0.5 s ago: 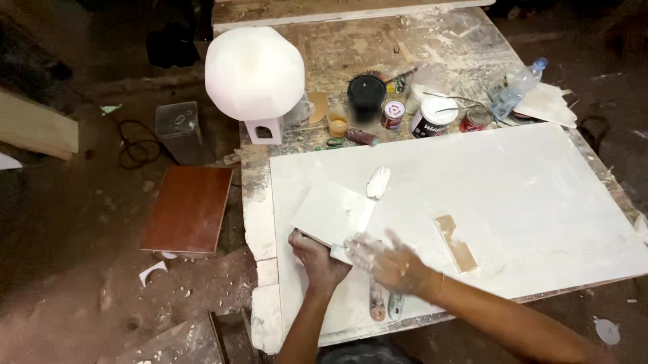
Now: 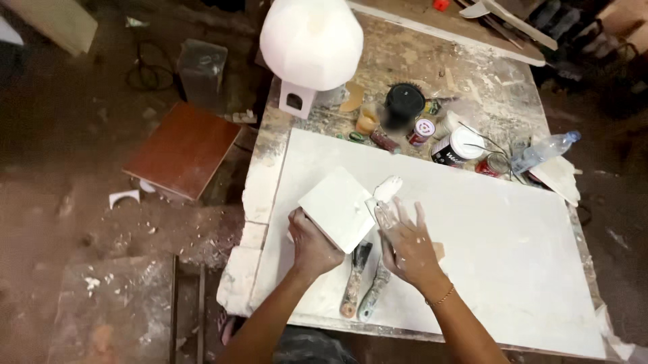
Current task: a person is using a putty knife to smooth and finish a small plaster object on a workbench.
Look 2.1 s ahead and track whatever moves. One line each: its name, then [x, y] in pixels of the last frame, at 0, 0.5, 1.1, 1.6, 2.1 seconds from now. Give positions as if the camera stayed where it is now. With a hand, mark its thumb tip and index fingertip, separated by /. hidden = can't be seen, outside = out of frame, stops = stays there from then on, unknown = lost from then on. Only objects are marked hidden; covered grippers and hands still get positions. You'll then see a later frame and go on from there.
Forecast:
left hand: [339, 250]/[307, 213] [339, 245]/[303, 211] [329, 249]/[303, 199] [324, 247]/[313, 185] [323, 253]/[319, 194]
right hand: [385, 240]/[377, 210] [378, 229]/[364, 215] [368, 243]/[364, 240] [371, 265]/[355, 268] [372, 230]/[365, 227]

